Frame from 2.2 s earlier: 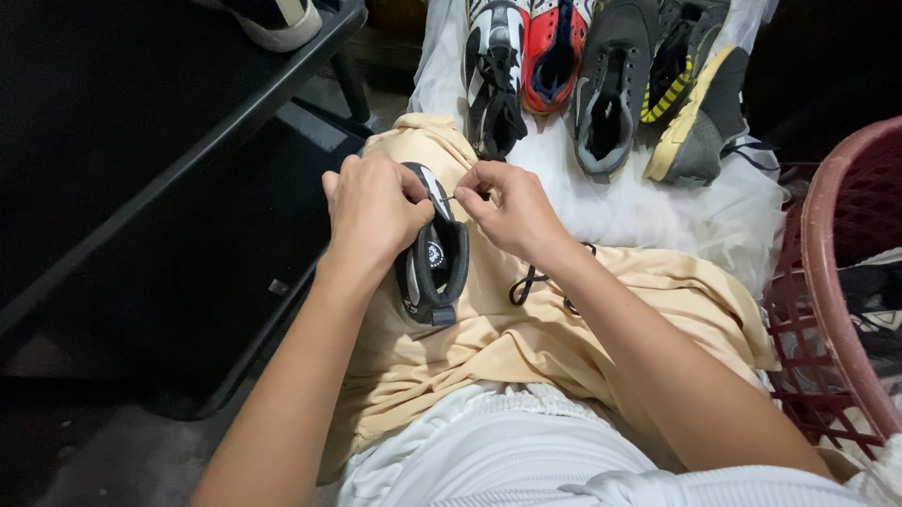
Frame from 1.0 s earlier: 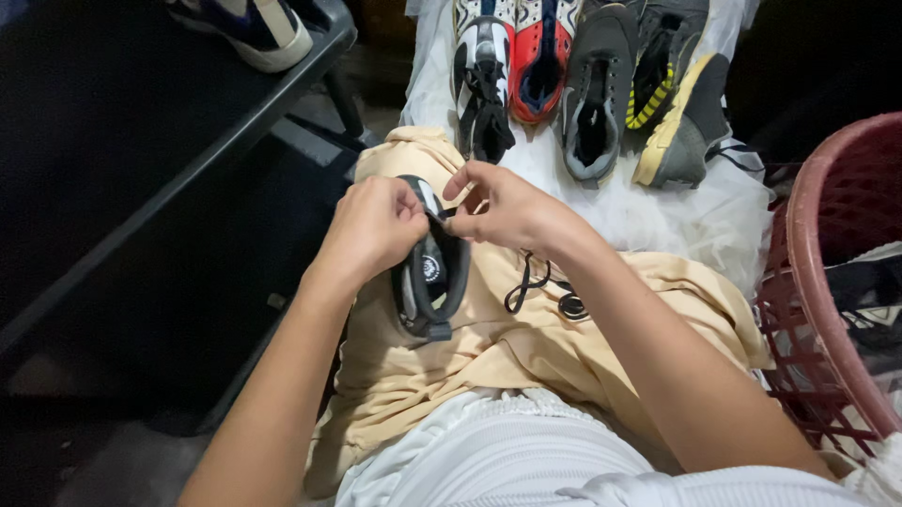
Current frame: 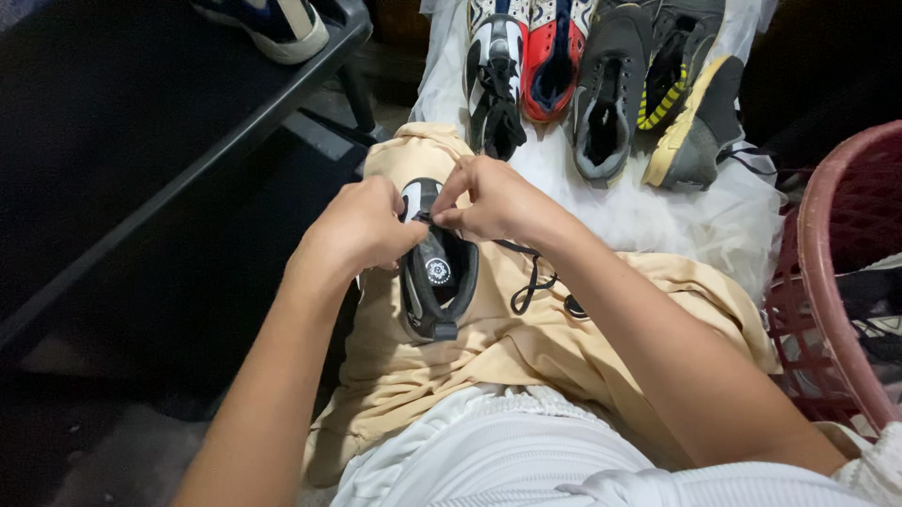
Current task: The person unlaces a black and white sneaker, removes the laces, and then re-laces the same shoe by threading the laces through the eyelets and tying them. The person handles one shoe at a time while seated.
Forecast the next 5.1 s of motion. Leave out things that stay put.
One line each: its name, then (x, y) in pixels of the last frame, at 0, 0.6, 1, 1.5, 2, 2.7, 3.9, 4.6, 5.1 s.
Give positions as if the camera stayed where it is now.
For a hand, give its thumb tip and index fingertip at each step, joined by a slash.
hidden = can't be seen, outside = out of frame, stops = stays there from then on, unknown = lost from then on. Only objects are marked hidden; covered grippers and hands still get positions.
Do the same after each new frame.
black and white sneaker: (435, 263) (432, 260) (435, 259) (434, 256) (453, 232) (438, 240) (435, 242) (431, 244) (445, 257)
black shoelace: (530, 279) (525, 287) (525, 289) (527, 293) (410, 154) (583, 269) (407, 193) (411, 201) (487, 183)
left hand: (418, 236)/(393, 227) (414, 229)/(397, 219) (414, 224)/(401, 215) (406, 201)/(397, 204) (363, 119)/(368, 131) (411, 175)/(399, 189) (373, 132)/(354, 157) (405, 175)/(396, 192) (393, 135)/(388, 131)
right hand: (445, 225)/(439, 216) (437, 221)/(432, 214) (436, 219)/(433, 211) (440, 209)/(452, 196) (490, 229)/(487, 233) (469, 237)/(468, 244) (469, 235)/(469, 244) (464, 219)/(470, 243) (511, 169)/(507, 162)

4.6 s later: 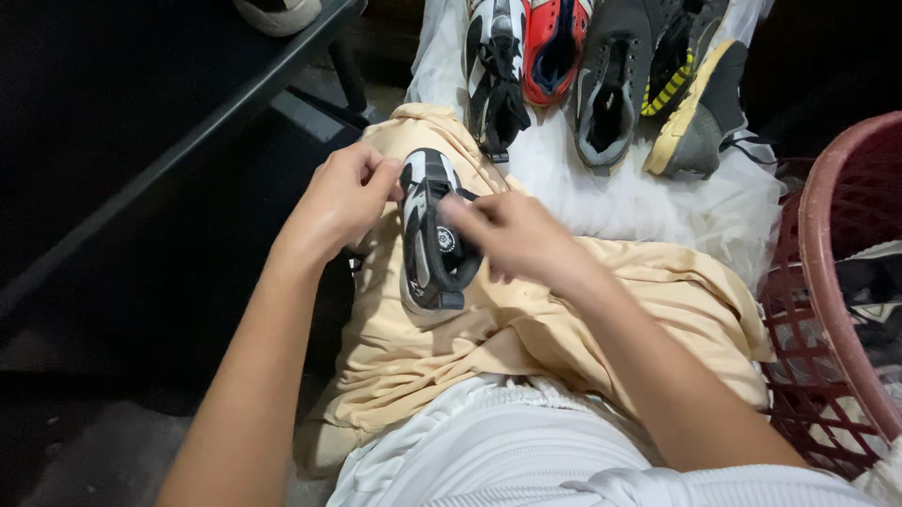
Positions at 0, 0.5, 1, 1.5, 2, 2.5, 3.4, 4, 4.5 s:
black shoelace: (406, 192) (484, 173) (484, 151) (498, 151) (515, 127) (533, 198) (556, 223) (518, 210) (523, 176)
left hand: (401, 164)/(391, 181) (389, 122)/(383, 117) (456, 84)/(458, 27) (510, 133)/(495, 100) (534, 136)/(511, 165) (484, 229)/(457, 247) (544, 105)/(551, 130) (525, 59)/(522, 60) (444, 109)/(407, 54)
right hand: (461, 210)/(466, 235) (508, 160)/(504, 153) (502, 100)/(488, 75) (534, 55)/(503, 58) (571, 42)/(529, 56) (633, 96)/(590, 111) (642, 89)/(584, 73) (548, 112)/(542, 100) (658, 83)/(655, 83)

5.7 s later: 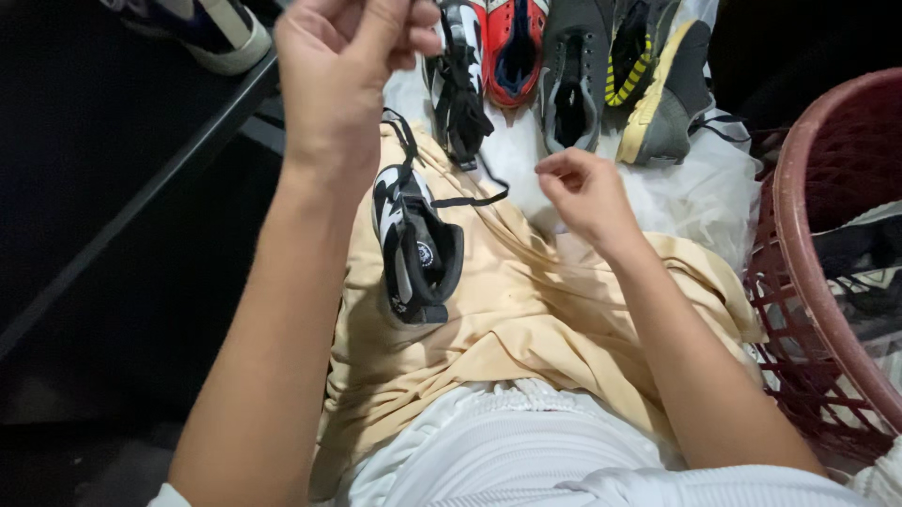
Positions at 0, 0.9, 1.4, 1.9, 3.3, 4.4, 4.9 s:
black shoelace: (472, 197) (505, 208) (481, 209) (416, 195) (405, 183) (371, 203) (418, 198)
left hand: outside (495, 164)/(486, 142) (441, 215)/(390, 201) (402, 218)/(374, 205) (394, 197)/(391, 213) (233, 118)/(235, 132) (368, 168)/(359, 170)
right hand: (536, 182)/(532, 168) (511, 170)/(496, 176) (491, 175)/(492, 190) (419, 197)/(414, 198) (406, 207)/(413, 210) (439, 241)/(440, 236) (430, 243)/(428, 234)

